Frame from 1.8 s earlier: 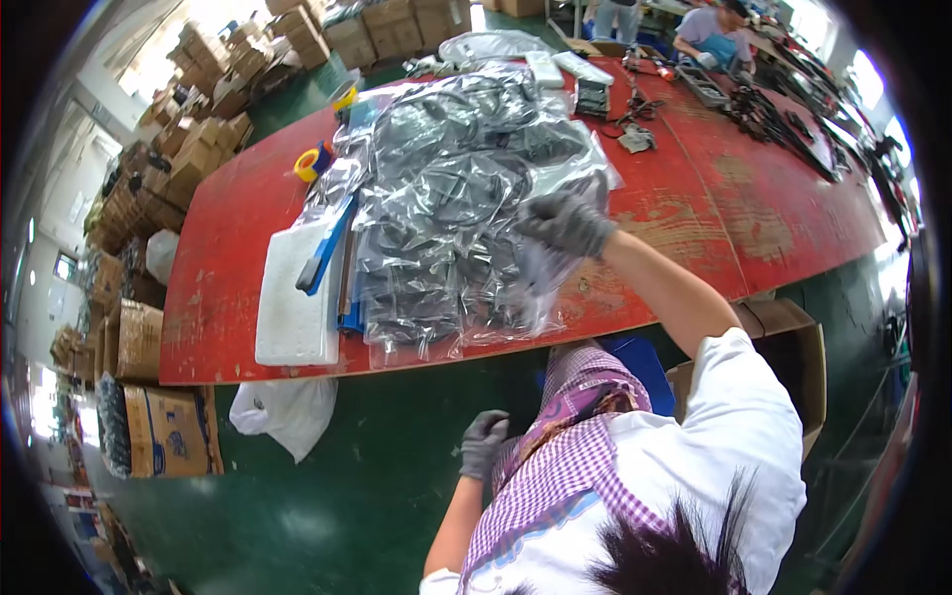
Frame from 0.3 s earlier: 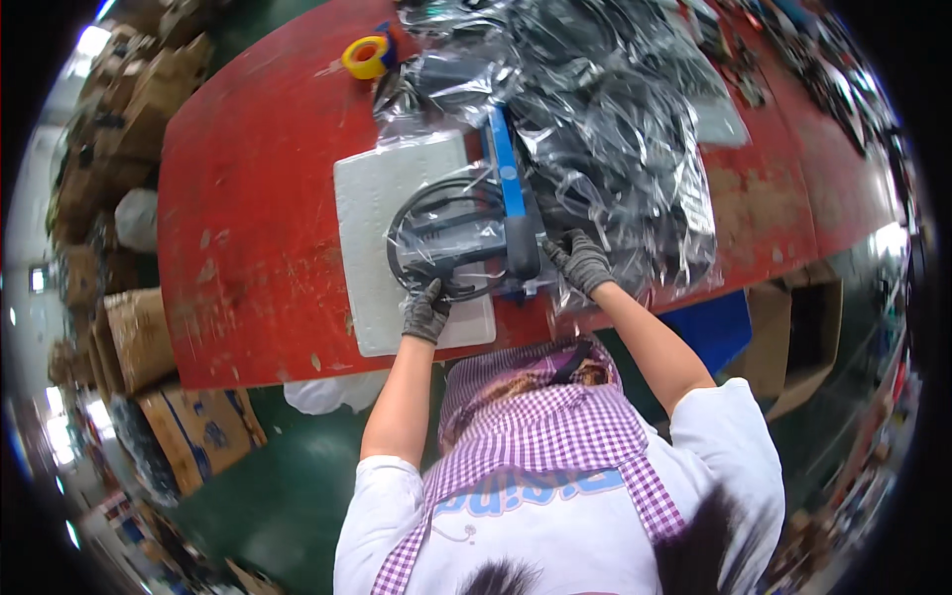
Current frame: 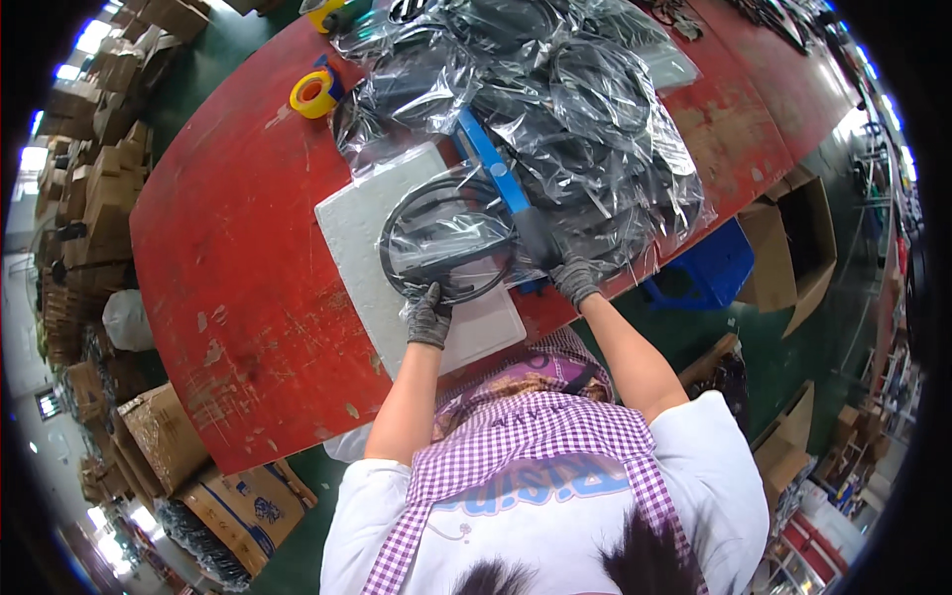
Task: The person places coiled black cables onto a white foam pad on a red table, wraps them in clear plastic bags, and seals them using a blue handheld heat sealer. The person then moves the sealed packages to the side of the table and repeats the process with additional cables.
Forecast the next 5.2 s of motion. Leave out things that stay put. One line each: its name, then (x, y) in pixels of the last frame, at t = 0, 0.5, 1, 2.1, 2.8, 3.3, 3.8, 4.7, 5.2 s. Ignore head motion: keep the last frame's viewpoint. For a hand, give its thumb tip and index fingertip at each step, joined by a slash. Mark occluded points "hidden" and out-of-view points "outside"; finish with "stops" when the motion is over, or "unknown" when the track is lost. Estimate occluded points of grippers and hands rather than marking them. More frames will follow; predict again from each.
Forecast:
clear bag with coiled black cable: (449, 238) (444, 243) (442, 246) (446, 244) (444, 245) (443, 244) (440, 243) (335, 341) (327, 355)
left hand: (437, 285)/(423, 270) (442, 290)/(419, 277) (439, 300)/(428, 290) (397, 283)/(394, 280) (410, 282)/(414, 276) (410, 280)/(415, 276) (411, 279)/(417, 276) (363, 373)/(367, 375) (423, 333)/(424, 327)
right hand: (544, 263)/(550, 258) (526, 256)/(543, 210) (526, 270)/(521, 237) (533, 256)/(523, 232) (533, 257)/(523, 235) (532, 253)/(523, 233) (531, 238)/(527, 205) (588, 102)/(595, 110) (605, 7)/(611, 22)

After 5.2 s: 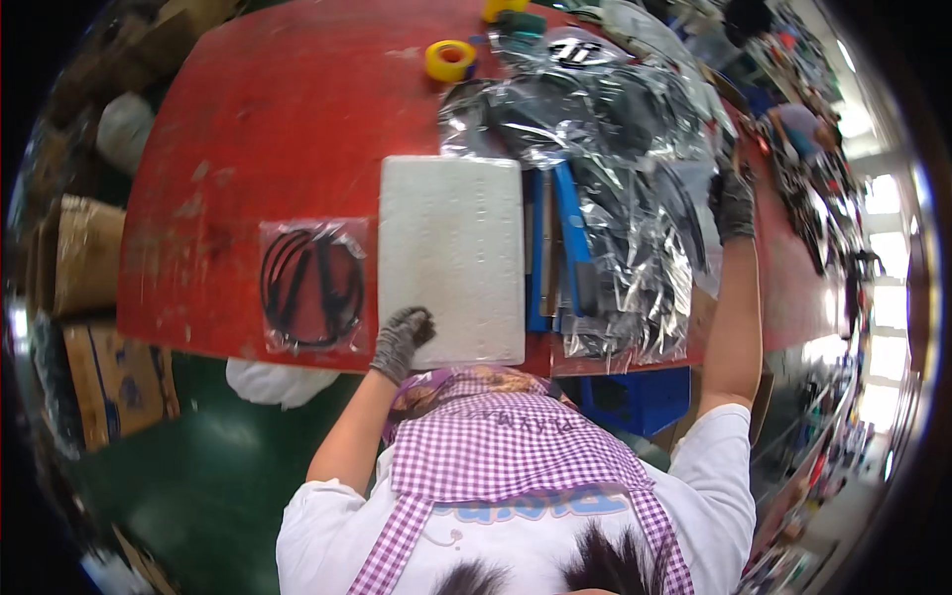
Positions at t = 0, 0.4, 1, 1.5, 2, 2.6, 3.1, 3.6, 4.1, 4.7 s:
clear bag with coiled black cable: (693, 216) (547, 301) (504, 268) (490, 260) (481, 263) (475, 238) (463, 236) stops
blue heat sealer: (565, 241) (565, 241) (565, 241) (565, 241) (530, 232) (527, 242) (527, 242) (540, 225) stops
left hand: (421, 314)/(424, 309) (442, 262)/(497, 289) (452, 238)/(453, 239) (433, 279)/(431, 276) (418, 293)/(412, 288) (416, 269)/(413, 267) (408, 269)/(404, 266) (409, 258)/(406, 255) (408, 317)/(411, 319) (450, 281)/(459, 283)
right hand: (720, 164)/(716, 176) (673, 372)/(660, 387) (562, 340)/(559, 345) (523, 325)/(536, 309) (530, 323)/(529, 304) (539, 185)/(545, 193) (542, 280)/(546, 280) (539, 286)/(562, 252) (534, 302)/(545, 275) (528, 302)/(542, 276)

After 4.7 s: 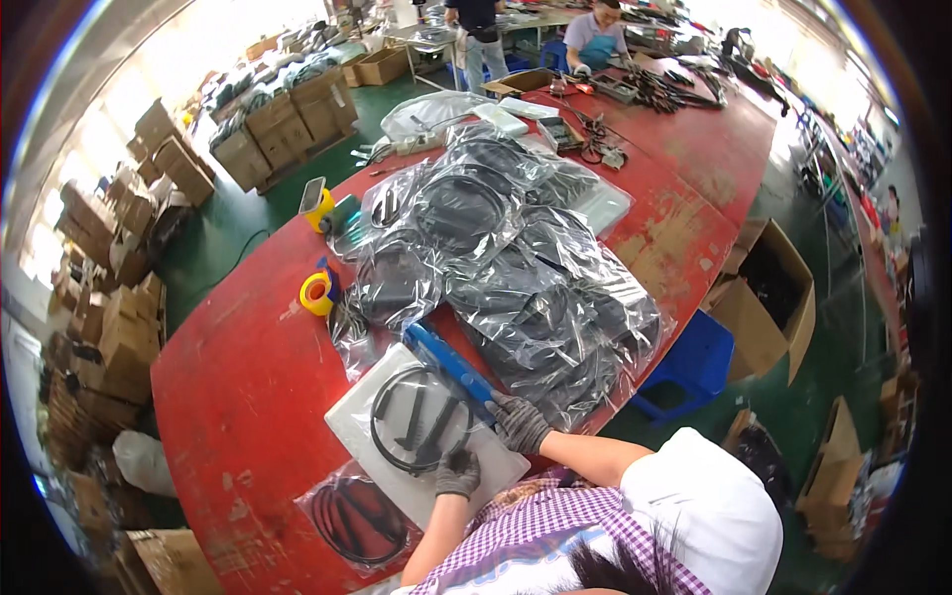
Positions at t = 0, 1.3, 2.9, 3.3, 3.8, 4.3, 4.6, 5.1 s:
clear bag with coiled black cable: (421, 421) (367, 518) (350, 522) stops
clear bag with coiled black cable: hidden hidden (445, 473) (438, 432) (420, 420) stops
left hand: (445, 450)/(452, 447) (324, 533)/(321, 529) (412, 499)/(420, 486) (410, 454)/(410, 446) (392, 441)/(386, 433) (413, 467)/(409, 472) (412, 468)/(412, 465) (409, 462)/(418, 459)
right hand: (500, 427)/(490, 403) (525, 407)/(527, 388) (530, 455)/(548, 462) (528, 427)/(535, 431) (494, 420)/(490, 387) (503, 426)/(492, 406) stops

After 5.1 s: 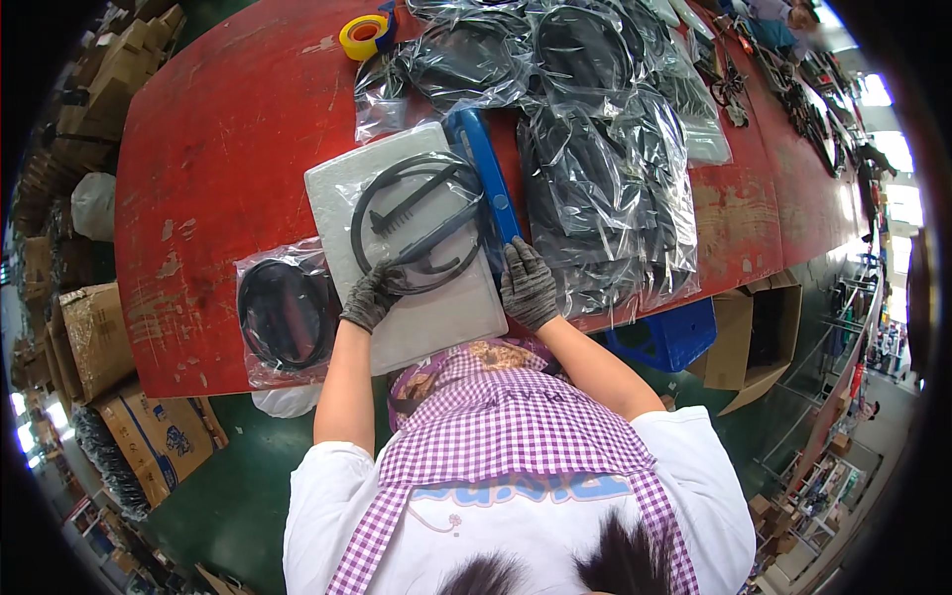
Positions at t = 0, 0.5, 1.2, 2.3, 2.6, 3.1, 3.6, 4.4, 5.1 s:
clear bag with coiled black cable: (419, 222) (421, 221) (277, 317) (280, 310) stops
clear bag with coiled black cable: hidden hidden hidden (453, 257) (446, 240) (432, 238) (430, 239) (426, 236) (383, 243)
clear bag with coiled black cable: hidden hidden hidden (577, 195) (577, 195) (577, 195) (577, 195) (577, 195) (575, 169)
left hand: (381, 263)/(393, 262) (394, 258)/(397, 254) (300, 347)/(304, 343) (391, 256)/(395, 239) (389, 243)/(390, 237) (376, 247)/(380, 243) (357, 272)/(349, 265) (442, 283)/(452, 287) (367, 283)/(359, 276)
right hand: (509, 275)/(513, 247) (565, 232)/(563, 228) (601, 173)/(595, 179) (545, 328)/(542, 328) (549, 212)/(566, 198) (514, 186)/(528, 162) (516, 280)/(516, 253) (516, 278)/(515, 252) (547, 230)/(537, 240)

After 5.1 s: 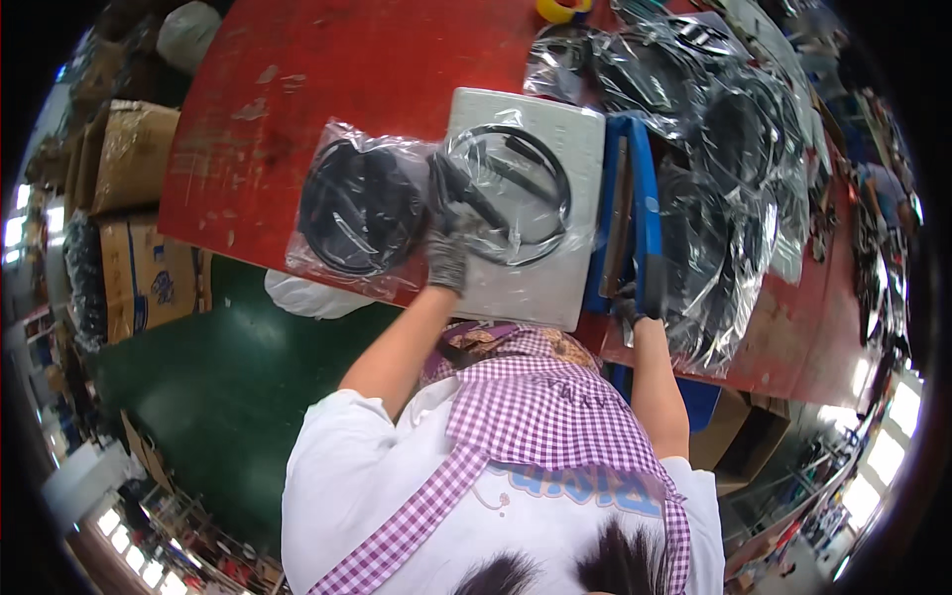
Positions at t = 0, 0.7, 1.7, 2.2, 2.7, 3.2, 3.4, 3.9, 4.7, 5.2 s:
clear bag with coiled black cable: (503, 193) (357, 205) (357, 205) (357, 205) (357, 205) (357, 205) (357, 205) (357, 205) hidden hidden
clear bag with coiled black cable: (706, 225) (752, 188) (535, 193) (532, 194) (535, 192) (538, 188) (536, 194) (538, 233) (373, 199) (332, 183)
blue heat sealer: (632, 216) (632, 216) (636, 204) (625, 195) (625, 196) (630, 198) (627, 214) stops
left hand: (470, 222)/(463, 211) (502, 200)/(528, 228) (489, 182)/(490, 182) (483, 221)/(468, 218) (482, 217)/(480, 214) (486, 211)/(483, 210) (484, 226)/(482, 225) (514, 282)/(512, 263) (366, 271)/(370, 275) (327, 241)/(336, 235)
right hand: (645, 260)/(633, 263) (821, 240)/(805, 249) (647, 257)/(660, 241) (602, 279)/(621, 257) (603, 278)/(621, 258) (609, 275)/(627, 255) (643, 281)/(635, 270) (551, 274)/(550, 272) (425, 209)/(438, 215) (377, 168)/(373, 191)

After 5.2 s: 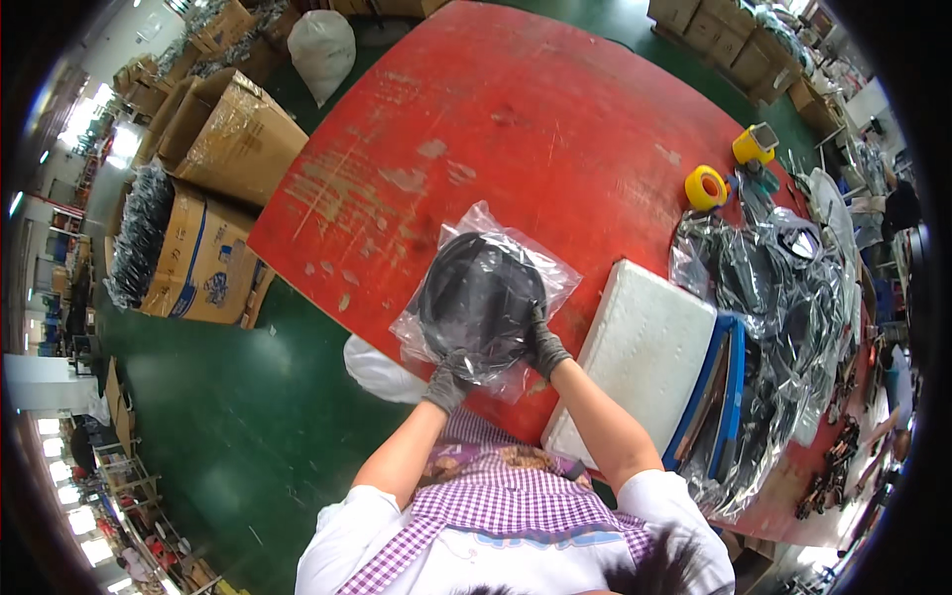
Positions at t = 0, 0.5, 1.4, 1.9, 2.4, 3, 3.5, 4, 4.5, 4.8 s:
clear bag with coiled black cable: (482, 300) (425, 142) (451, 12) (459, 9) stops
clear bag with coiled black cable: hidden hidden hidden hidden hidden hidden (784, 413) (819, 492) (634, 438) (666, 390)
left hand: (458, 354)/(466, 349) (407, 184)/(421, 181) (439, 15)/(442, 22) (432, 123)/(430, 114) (399, 311)/(411, 261) (520, 396)/(536, 372) (539, 464)/(538, 444) (711, 445)/(718, 469) (601, 395)/(600, 395) (638, 350)/(637, 353)
right hand: (531, 305)/(511, 319) (485, 183)/(493, 188) (448, 210)/(460, 192) (447, 201)/(459, 181) (448, 210)/(458, 205) (771, 456)/(763, 446) (786, 391)/(774, 390) (832, 497)/(821, 498) (661, 498)/(654, 506) (684, 461)/(682, 463)

